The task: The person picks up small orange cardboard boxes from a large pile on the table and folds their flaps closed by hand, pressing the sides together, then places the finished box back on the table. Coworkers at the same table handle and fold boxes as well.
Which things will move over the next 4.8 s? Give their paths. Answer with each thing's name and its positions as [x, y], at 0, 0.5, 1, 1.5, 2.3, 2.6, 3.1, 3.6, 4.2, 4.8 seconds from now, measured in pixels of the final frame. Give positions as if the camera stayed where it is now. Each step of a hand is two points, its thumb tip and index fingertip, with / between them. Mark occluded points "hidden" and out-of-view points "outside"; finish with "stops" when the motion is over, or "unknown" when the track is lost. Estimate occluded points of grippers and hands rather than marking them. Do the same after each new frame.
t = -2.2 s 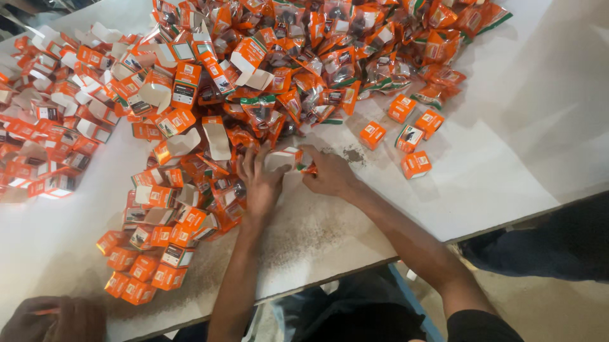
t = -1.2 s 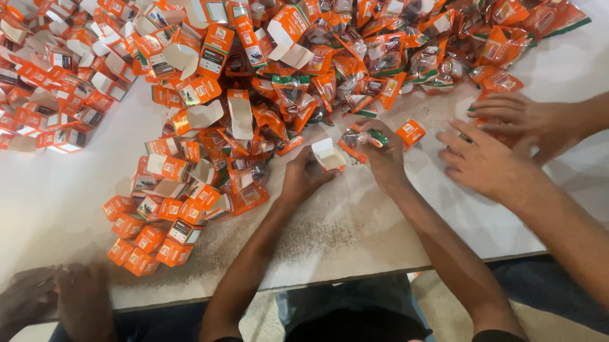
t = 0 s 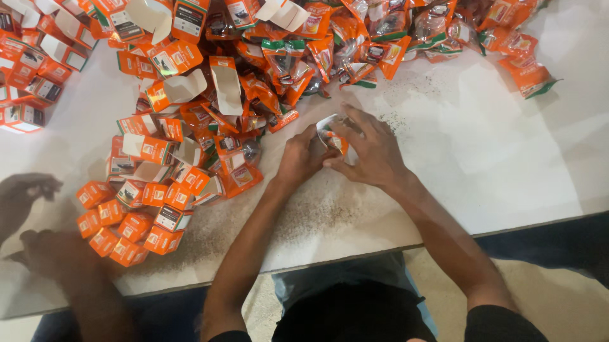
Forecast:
small orange cardboard box: [330, 133] [333, 135] [330, 126] [321, 123] [320, 136] [319, 136] [324, 141] [321, 136] [482, 70] [482, 70]
small orange cardboard box: [226, 85] [226, 85] [226, 85] [226, 85] [226, 85] [226, 85] [226, 85] [226, 85] [227, 74] [304, 167]
left hand: [336, 154]/[326, 131] [341, 159]/[331, 133] [332, 150]/[321, 118] [325, 138]/[317, 123] [324, 152]/[313, 136] [320, 151]/[321, 139] [322, 156]/[321, 149] [321, 154]/[324, 144] [228, 79]/[220, 66] [299, 162]/[299, 156]
right hand: [331, 154]/[336, 124] [328, 138]/[337, 133] [326, 158]/[329, 134] [329, 148]/[328, 128] [332, 149]/[333, 138] [333, 149]/[322, 137] [339, 155]/[329, 144] [332, 153]/[327, 142] [346, 118]/[346, 93] [356, 98]/[361, 77]

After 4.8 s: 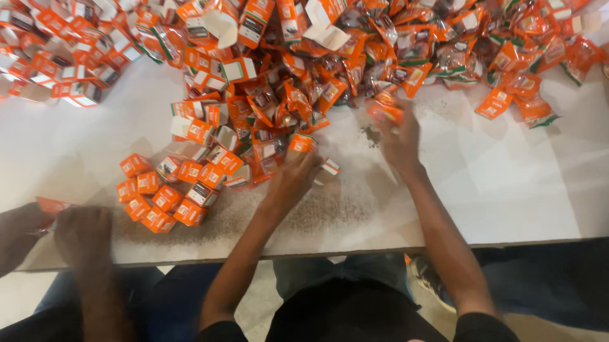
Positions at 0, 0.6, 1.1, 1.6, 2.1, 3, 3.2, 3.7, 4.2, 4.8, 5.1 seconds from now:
small orange cardboard box: [325, 170] [352, 147] [361, 141] [351, 145] [347, 152] [358, 158] [359, 155] [369, 151] [371, 150] [364, 137] [362, 139]
orange and green plastic packet: [384, 107] [365, 191] [357, 186] [366, 191] [369, 185] [374, 182] [377, 182] [397, 141] [381, 153] [368, 143] [367, 145]
left hand: [320, 167]/[320, 161] [344, 147]/[344, 135] [344, 173]/[359, 147] [347, 161]/[358, 139] [346, 162]/[345, 127] [357, 179]/[351, 129] [357, 176]/[352, 128] [375, 173]/[369, 134] [380, 171]/[369, 133] [375, 165]/[366, 130] [371, 168]/[364, 132]
right hand: [379, 115]/[385, 98] [367, 189]/[359, 151] [355, 182]/[354, 159] [367, 184]/[345, 157] [370, 181]/[358, 149] [369, 181]/[369, 152] [371, 183]/[372, 153] [398, 150]/[405, 131] [378, 154]/[390, 142] [371, 172]/[368, 137] [368, 161]/[364, 153]

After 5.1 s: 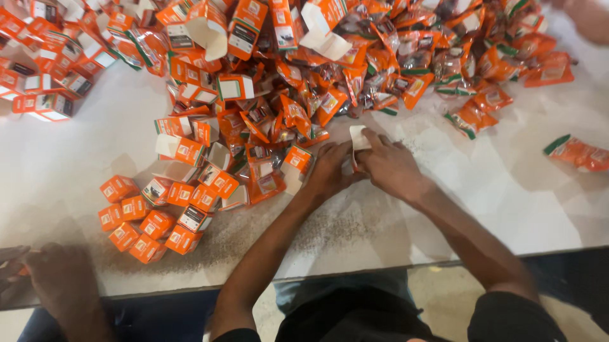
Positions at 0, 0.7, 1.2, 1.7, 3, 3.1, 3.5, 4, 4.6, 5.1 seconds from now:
small orange cardboard box: [360, 147] [365, 152] [360, 148] [356, 160] [355, 163] [356, 164] [353, 162] [394, 138] [436, 110] [436, 110]
small orange cardboard box: [297, 164] [297, 164] [297, 164] [297, 164] [297, 164] [297, 164] [297, 164] [302, 163] [307, 186] [302, 175]
left hand: [369, 176]/[362, 139] [365, 174]/[356, 140] [358, 173]/[358, 156] [355, 177]/[355, 166] [347, 181]/[351, 171] [349, 184]/[352, 174] [350, 181]/[351, 173] [301, 182]/[322, 167] [300, 181]/[304, 162] [318, 182]/[304, 158]
right hand: [366, 169]/[361, 160] [359, 195]/[362, 161] [364, 176]/[362, 158] [363, 177]/[359, 163] [367, 176]/[361, 168] [367, 181]/[363, 173] [365, 181]/[360, 170] [388, 155]/[392, 145] [313, 141]/[307, 129] [307, 128]/[302, 118]

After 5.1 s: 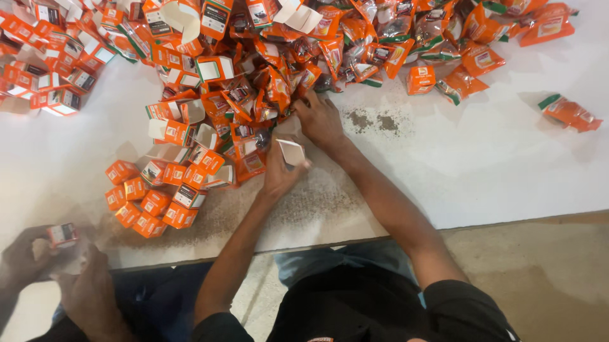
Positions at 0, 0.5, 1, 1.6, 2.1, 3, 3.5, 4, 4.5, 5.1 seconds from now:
small orange cardboard box: [291, 154] [323, 154] [340, 152] [342, 150] [333, 147] [328, 148] [325, 154] [326, 159] [327, 156] [399, 105]
orange and green plastic packet: [303, 95] [398, 163] [342, 157] [342, 155] [334, 154] hidden hidden hidden hidden hidden
orange and green plastic packet: [250, 161] [250, 161] [250, 161] [250, 161] [250, 161] [250, 161] [250, 161] [250, 161] [250, 161] [263, 161]
left hand: [311, 161]/[296, 139] [338, 177]/[324, 142] [350, 180]/[339, 148] [353, 183]/[339, 153] [348, 174]/[335, 147] [330, 170]/[325, 149] [326, 169]/[322, 156] [323, 175]/[324, 165] [328, 175]/[326, 167] [272, 157]/[263, 137]
right hand: [296, 108]/[290, 98] [414, 154]/[416, 143] [338, 187]/[340, 156] [352, 174]/[336, 158] [330, 155]/[336, 144] [332, 177]/[333, 150] [333, 171]/[330, 159] [335, 176]/[329, 157] [339, 167]/[333, 159] [355, 151]/[353, 127]

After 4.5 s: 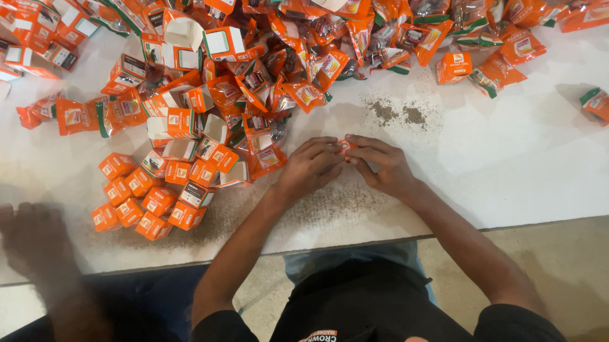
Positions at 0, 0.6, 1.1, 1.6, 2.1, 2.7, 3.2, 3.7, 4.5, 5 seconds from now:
small orange cardboard box: [344, 148] [426, 94] [443, 84] stops
small orange cardboard box: outside outside outside [307, 21] [331, 22] [369, 117] [367, 128] [368, 134] [370, 135] [362, 121]
orange and green plastic packet: hidden hidden [390, 174] [407, 174] [401, 176] [387, 122] [397, 123] [369, 136] [369, 140] [355, 125]
left hand: [341, 167]/[340, 158] [281, 146]/[272, 125] [254, 25]/outside [339, 101]/[333, 69] [339, 40]/outside [364, 128]/[355, 94] [365, 151]/[364, 117] [366, 157]/[369, 123] [372, 161]/[369, 121] [357, 138]/[348, 113]
right hand: [353, 159]/[348, 151] [371, 141]/[372, 115] [378, 172]/[379, 164] [402, 172]/[406, 143] [396, 173]/[392, 158] [366, 119]/[379, 82] [394, 132]/[402, 106] [374, 150]/[377, 137] [371, 159]/[374, 137] [363, 145]/[383, 112]

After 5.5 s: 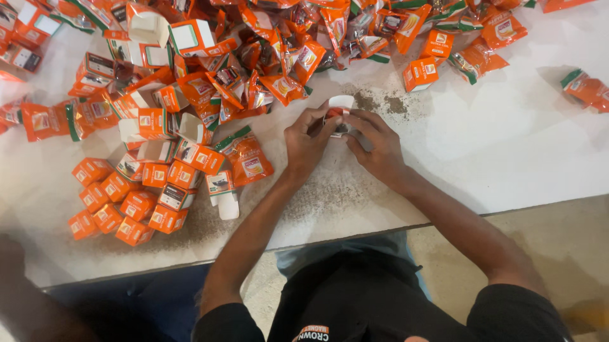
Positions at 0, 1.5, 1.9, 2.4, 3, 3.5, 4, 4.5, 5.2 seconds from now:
small orange cardboard box: [339, 115] [337, 127] [338, 130] [395, 80] stops
small orange cardboard box: [222, 191] [222, 191] [222, 191] [219, 186] [259, 193] [358, 159] [348, 158] [351, 156] [355, 156]
orange and green plastic packet: [247, 159] [247, 159] [247, 159] [247, 159] [276, 170] [376, 186] [373, 211] [364, 154] [355, 166]
left hand: [338, 120]/[329, 104] [334, 139]/[338, 127] [331, 151]/[330, 144] [252, 183]/[220, 155] [258, 201]/[249, 180] [337, 166]/[339, 144] [343, 171]/[336, 136] [356, 174]/[352, 137] [355, 176]/[352, 141]
right hand: [346, 140]/[347, 116] [346, 138]/[340, 123] [349, 148]/[341, 138] [405, 102]/[411, 77] [285, 168]/[278, 154] [346, 176]/[359, 158] [375, 203]/[361, 185] [369, 142]/[374, 135] [366, 174]/[361, 153]

